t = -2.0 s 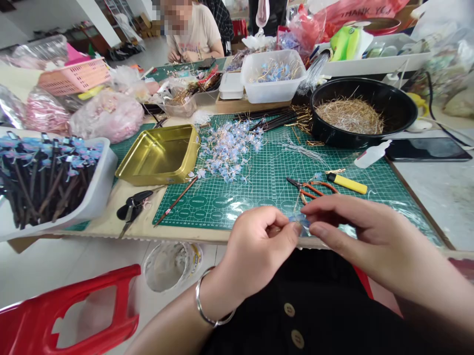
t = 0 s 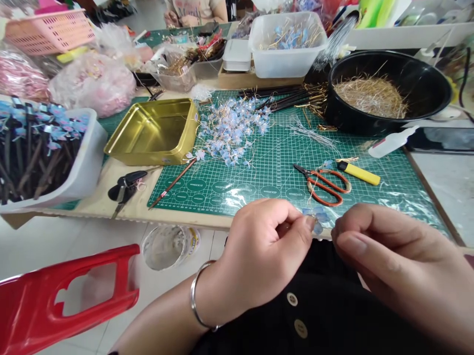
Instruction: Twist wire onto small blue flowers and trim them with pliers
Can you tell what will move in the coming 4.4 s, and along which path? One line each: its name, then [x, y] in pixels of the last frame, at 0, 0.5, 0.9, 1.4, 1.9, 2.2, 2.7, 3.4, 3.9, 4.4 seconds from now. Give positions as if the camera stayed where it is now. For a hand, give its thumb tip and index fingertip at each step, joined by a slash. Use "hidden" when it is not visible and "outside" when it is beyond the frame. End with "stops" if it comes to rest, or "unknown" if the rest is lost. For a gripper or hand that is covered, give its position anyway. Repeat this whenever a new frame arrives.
left hand: [315, 217]/[300, 244] [305, 219]/[298, 242] [303, 220]/[298, 244] [306, 218]/[296, 241] [311, 217]/[304, 240] [312, 227]/[305, 249] [313, 229]/[308, 255] [309, 217]/[302, 242] [304, 220]/[297, 245] [304, 222]/[297, 245]
right hand: [329, 227]/[345, 254] [322, 223]/[339, 251] [319, 221]/[338, 248] [319, 220]/[341, 245] [319, 229]/[324, 224] [321, 222]/[325, 230] [323, 227]/[326, 237] [330, 223]/[345, 251] [315, 224]/[341, 254] [318, 224]/[340, 252]

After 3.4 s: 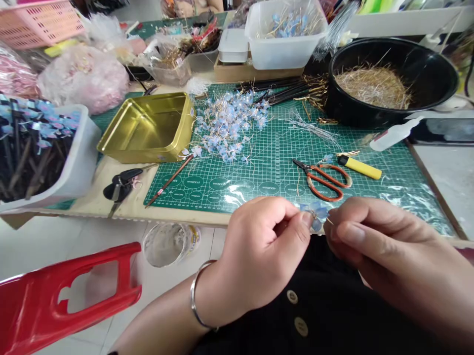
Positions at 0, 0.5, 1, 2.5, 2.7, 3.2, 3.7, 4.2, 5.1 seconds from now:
small blue flower with gold wire: [316, 216] [313, 216] [314, 216] [319, 212] [320, 212] [327, 219] [326, 221] [323, 227] [331, 214]
left hand: [309, 213]/[301, 239] [304, 216]/[296, 243] [303, 218]/[296, 243] [304, 221]/[304, 237] [306, 220]/[307, 231] [313, 229]/[314, 226] [309, 230]/[309, 228] [316, 226]/[304, 253] [321, 220]/[313, 241]
right hand: [331, 219]/[347, 248] [315, 221]/[342, 251] [318, 220]/[341, 249] [320, 220]/[335, 241] [316, 223]/[324, 238] [326, 217]/[341, 244] [323, 221]/[335, 242] [339, 233]/[351, 255] [372, 225]/[368, 219]

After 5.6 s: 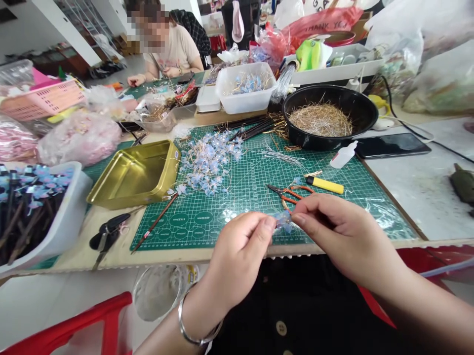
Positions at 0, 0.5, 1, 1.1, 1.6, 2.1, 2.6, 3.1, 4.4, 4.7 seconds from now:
small blue flower with gold wire: [284, 221] [293, 232] [293, 241] [294, 243] [296, 257] [291, 233] [242, 206] [245, 201] [252, 211] [244, 210]
orange-handled cutting pliers: [289, 194] [289, 194] [289, 194] [289, 194] [289, 194] [289, 194] [291, 199] [317, 244] [286, 271] [285, 253]
left hand: [274, 218]/[276, 240] [289, 224]/[287, 255] [290, 240]/[280, 270] [291, 242]/[279, 275] [293, 252]/[286, 290] [291, 233]/[297, 250] [237, 209]/[241, 229] [241, 202]/[252, 219] [245, 225]/[251, 232] [238, 223]/[244, 231]
right hand: [295, 212]/[295, 224] [289, 219]/[300, 232] [293, 241]/[297, 246] [293, 244]/[301, 255] [294, 249]/[313, 262] [297, 236]/[304, 247] [302, 204]/[295, 199] [299, 238]/[286, 223] [277, 266]/[266, 252] [273, 253]/[274, 270]

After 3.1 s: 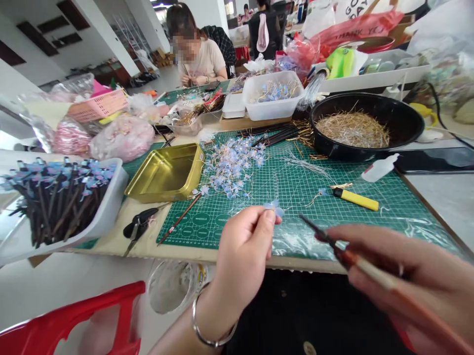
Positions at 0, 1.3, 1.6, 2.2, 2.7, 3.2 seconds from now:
small blue flower with gold wire: [274, 209] [282, 219] [273, 217] [274, 214] [277, 221] [276, 227]
orange-handled cutting pliers: [355, 264] [321, 288] [322, 269] [320, 274] hidden hidden
left hand: [271, 210]/[280, 227] [275, 233]/[279, 241] [268, 231]/[272, 239] [266, 219]/[275, 245] [268, 223]/[279, 251] [268, 225]/[275, 267]
right hand: [335, 254]/[316, 236] [310, 282]/[296, 264] [309, 267]/[307, 285] [320, 276]/[287, 269] unknown

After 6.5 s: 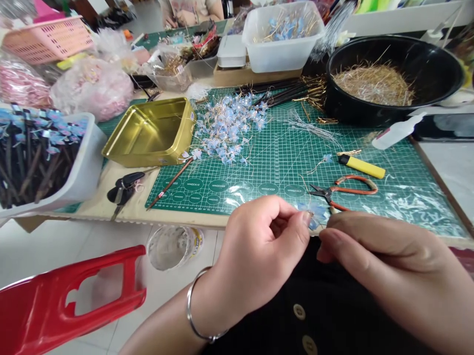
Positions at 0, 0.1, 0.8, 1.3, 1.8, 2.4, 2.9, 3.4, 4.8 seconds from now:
small blue flower with gold wire: [313, 216] [313, 215] [318, 212] [325, 217] [329, 217] [330, 219] [334, 222] [358, 245] [334, 225]
left hand: [311, 216]/[305, 234] [310, 217]/[304, 232] [309, 221]/[308, 227] [313, 228]/[318, 222] [316, 225]/[319, 216] [316, 227]/[321, 220] [311, 230]/[321, 219] [332, 245]/[343, 241] [332, 225]/[322, 243]

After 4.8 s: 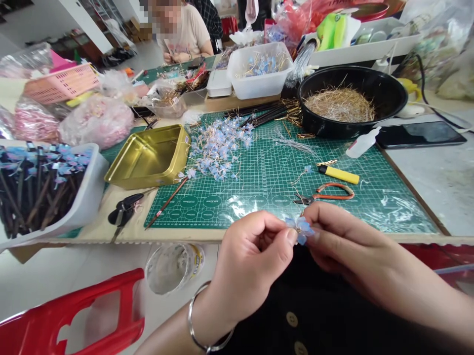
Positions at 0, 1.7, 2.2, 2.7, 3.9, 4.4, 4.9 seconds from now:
small blue flower with gold wire: [300, 229] [293, 227] [295, 230] [297, 228] [295, 224] [295, 225] [289, 222]
left hand: [297, 229]/[291, 245] [288, 231]/[283, 250] [296, 230]/[288, 248] [294, 230]/[291, 245] [288, 229]/[285, 238] [287, 230]/[284, 228] [282, 228]/[280, 240]

